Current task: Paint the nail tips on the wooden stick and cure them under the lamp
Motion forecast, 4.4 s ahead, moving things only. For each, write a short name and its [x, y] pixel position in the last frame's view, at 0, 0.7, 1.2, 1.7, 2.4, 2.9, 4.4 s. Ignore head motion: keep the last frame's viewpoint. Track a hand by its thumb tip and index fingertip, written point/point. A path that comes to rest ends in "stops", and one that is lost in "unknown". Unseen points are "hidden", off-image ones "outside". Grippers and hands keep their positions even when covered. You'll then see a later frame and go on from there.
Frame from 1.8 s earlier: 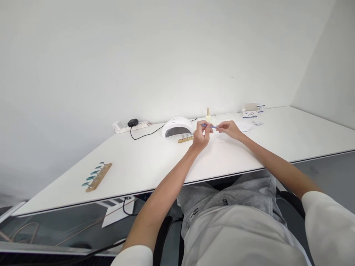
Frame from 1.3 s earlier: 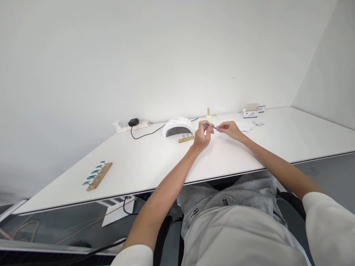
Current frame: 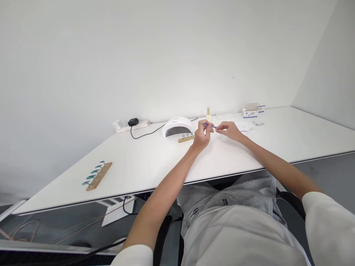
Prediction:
blue tweezers: [211, 126] [211, 126] [211, 127] [208, 127] [210, 147] stops
single nail tip on small metal stand: [217, 129] [218, 129] [218, 129] [219, 125] [218, 125] [216, 129] [173, 131]
left hand: [211, 125]/[208, 125] [211, 125]/[209, 125] [211, 125]/[209, 125] [210, 124]/[209, 124] [214, 130]/[214, 129] [218, 130]/[215, 130] [176, 128]/[172, 129]

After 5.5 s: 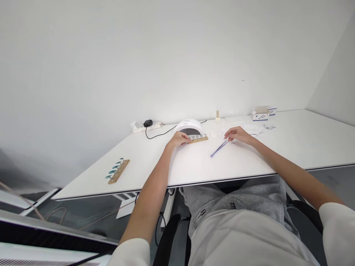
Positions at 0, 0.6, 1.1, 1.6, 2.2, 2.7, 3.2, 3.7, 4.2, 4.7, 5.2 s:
blue tweezers: [219, 149] [219, 149] [219, 149] [219, 149] [219, 149] [219, 148] [217, 148] [226, 129] [212, 131] [217, 132] [217, 132]
wooden stick with silver nail tips: [198, 139] [198, 139] [198, 139] [198, 139] [199, 139] [198, 138] [198, 138] [207, 133] [223, 149] [224, 149] [228, 153]
left hand: [192, 141]/[188, 140] [192, 141]/[189, 140] [192, 141]/[190, 139] [192, 141]/[190, 139] [193, 143]/[190, 140] [194, 142]/[190, 141] [195, 142]/[190, 141] [199, 137]/[198, 136] [215, 153]/[213, 149] [215, 155]/[212, 149] [218, 160]/[215, 153]
right hand: [227, 137]/[226, 136] [226, 138]/[226, 138] [226, 139]/[225, 139] [225, 138]/[226, 138] [227, 137]/[226, 138] [221, 148]/[219, 145] [221, 145]/[222, 147] [233, 128]/[233, 131] [217, 131]/[218, 132] [221, 114]/[218, 105] [221, 114]/[218, 114]

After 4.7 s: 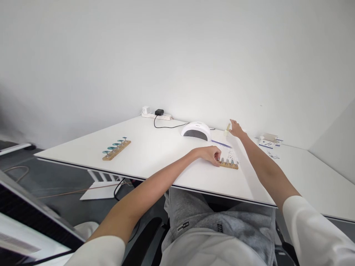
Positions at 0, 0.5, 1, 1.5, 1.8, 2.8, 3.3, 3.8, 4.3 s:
wooden stick with silver nail tips: [228, 165] [231, 170] [228, 174] [228, 174] [228, 174] [228, 174] [228, 174] [216, 171] [217, 170]
cream polish bottle with gold cap: [227, 130] [228, 133] [231, 145] [225, 153] [225, 152] [224, 148] [221, 145] [223, 147] [223, 150]
left hand: [218, 168]/[216, 161] [220, 174]/[219, 166] [222, 146]/[219, 141] [223, 156]/[219, 153] [224, 159]/[220, 152] [222, 156]/[218, 152] [221, 153]/[219, 149] [224, 147]/[221, 145] [228, 142]/[223, 141]
right hand: [230, 130]/[230, 121] [231, 129]/[227, 129] [235, 137]/[232, 137] [222, 144]/[221, 143] [220, 145]/[223, 144] [226, 146]/[226, 144] [249, 182]/[239, 173] [232, 179]/[228, 171] [232, 177]/[229, 170]

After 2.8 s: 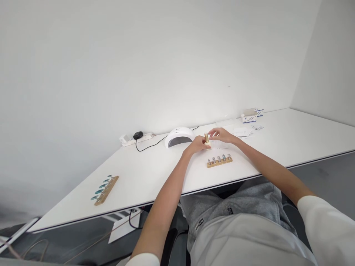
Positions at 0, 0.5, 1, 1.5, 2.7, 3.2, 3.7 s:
wooden stick with silver nail tips: [220, 161] [220, 161] [209, 163] stops
left hand: [210, 148]/[206, 145] [208, 146]/[205, 143] [207, 139]/[204, 139] [209, 133]/[204, 134] [211, 134]/[209, 134] stops
right hand: [209, 138]/[209, 135] [237, 161]/[229, 156] [223, 164]/[219, 159] [223, 163]/[219, 158] [206, 145]/[212, 142] [207, 145]/[209, 143] [207, 145]/[209, 144]

